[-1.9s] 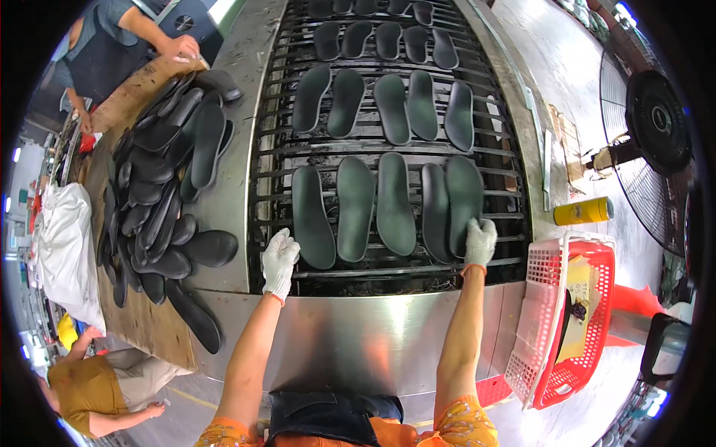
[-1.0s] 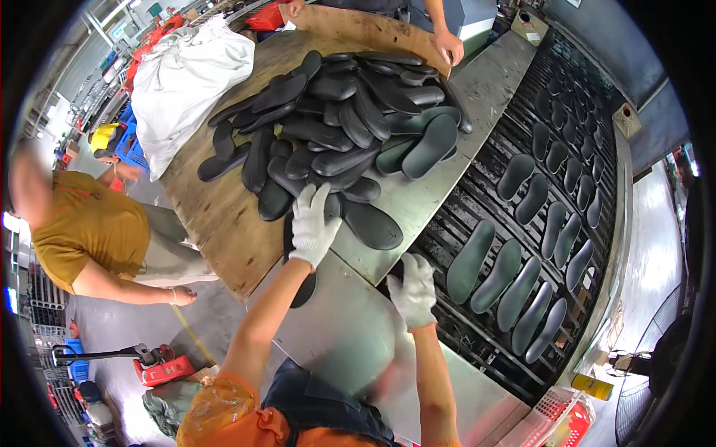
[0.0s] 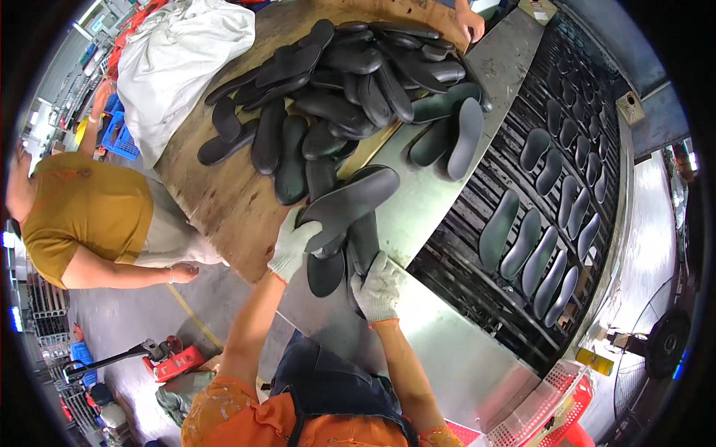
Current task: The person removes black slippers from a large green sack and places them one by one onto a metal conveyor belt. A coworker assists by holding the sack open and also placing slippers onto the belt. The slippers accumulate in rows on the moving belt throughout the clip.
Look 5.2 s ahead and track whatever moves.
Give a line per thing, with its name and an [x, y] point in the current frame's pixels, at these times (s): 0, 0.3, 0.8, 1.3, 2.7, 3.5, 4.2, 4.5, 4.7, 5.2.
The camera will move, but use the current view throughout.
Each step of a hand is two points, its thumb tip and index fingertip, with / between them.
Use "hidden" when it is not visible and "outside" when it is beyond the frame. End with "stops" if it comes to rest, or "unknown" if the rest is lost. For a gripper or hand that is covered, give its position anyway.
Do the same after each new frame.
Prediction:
dark green insole: [465, 137] [465, 137] [465, 137] [465, 137] [478, 150] [492, 251] [507, 239] stops
dark green insole: [431, 143] [431, 143] [431, 143] [431, 143] [431, 143] [431, 143] [431, 143] [431, 143] [431, 143] [447, 177]
stack of dark insoles: [349, 205] [331, 243] [345, 258] [363, 276] [501, 284] [514, 296] [539, 275] stops
black insole: [364, 244] [370, 247] [431, 263] [396, 277] [515, 292] [531, 301] [559, 296] stops
left hand: [316, 223]/[312, 208] [308, 265]/[306, 246] [328, 285]/[315, 257] [362, 316]/[339, 286] [453, 175]/[442, 161] [435, 267]/[435, 258] [447, 272]/[445, 263] [445, 240]/[446, 226] [425, 184]/[426, 159] [435, 204]/[422, 191]
right hand: [358, 275]/[384, 256] [376, 275]/[387, 250] [413, 288]/[414, 269] [377, 294]/[376, 279] [479, 311]/[484, 293] [502, 316]/[507, 309] [480, 290]/[502, 277] [478, 277]/[496, 267] [483, 272]/[500, 264] [471, 261]/[485, 253]

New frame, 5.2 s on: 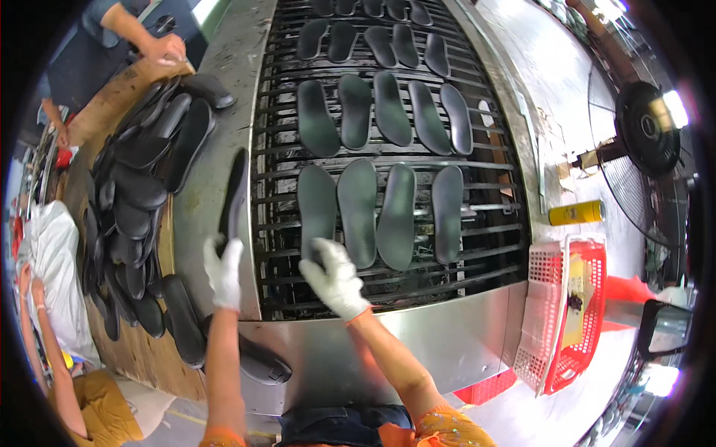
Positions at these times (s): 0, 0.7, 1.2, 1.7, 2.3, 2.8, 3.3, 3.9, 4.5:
dark green insole: [235, 201] [484, 205] [469, 183] stops
black insole: [257, 360] [257, 360] [257, 360] [234, 330] [197, 349] [199, 348] [229, 330] [244, 320] [340, 305]
black insole: [183, 320] [183, 320] [184, 313] [178, 319] [202, 338] [216, 349] [241, 336] [247, 327] [317, 293]
pair of dark green insoles: hidden hidden hidden hidden hidden [165, 179] [165, 179] [162, 186] [292, 259]
left hand: [235, 243]/[223, 239] [318, 317]/[312, 303] [215, 343]/[187, 333] [204, 349]/[184, 334] [220, 357]/[205, 350] [221, 355]/[215, 342] [150, 243]/[140, 215] [140, 204]/[133, 187] [245, 293]/[234, 275]
right hand: [305, 263]/[318, 241] [482, 226]/[488, 214] [272, 376]/[252, 338] [262, 329]/[249, 302] [227, 348]/[221, 328] [228, 354]/[223, 319] [265, 344]/[265, 315] [274, 342]/[272, 315] [337, 313]/[341, 283]

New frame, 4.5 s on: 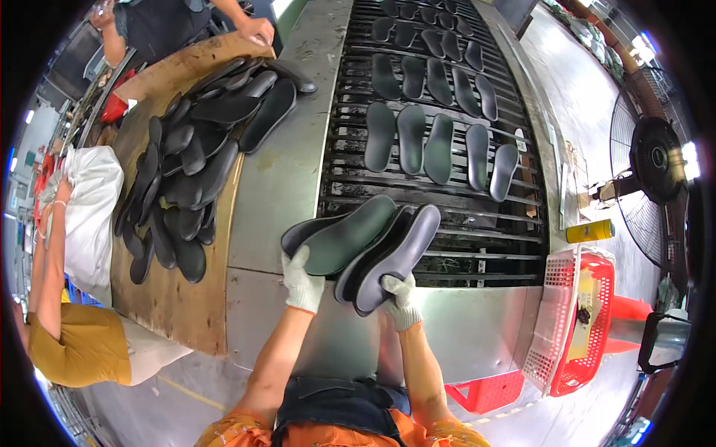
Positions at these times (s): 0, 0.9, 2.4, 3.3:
black insole: [398, 258] [448, 226] [500, 234] [435, 219]
black insole: [369, 259] [419, 252] [437, 210] [437, 210]
pair of dark green insoles: [345, 235] [360, 224] [364, 200] [364, 200]
left hand: [305, 248]/[296, 232] [346, 250]/[344, 241] [320, 268]/[320, 259] [195, 208]/[185, 214]
right hand: [382, 281]/[388, 258] [441, 251]/[446, 236] [468, 251]/[481, 240] [215, 197]/[227, 200]

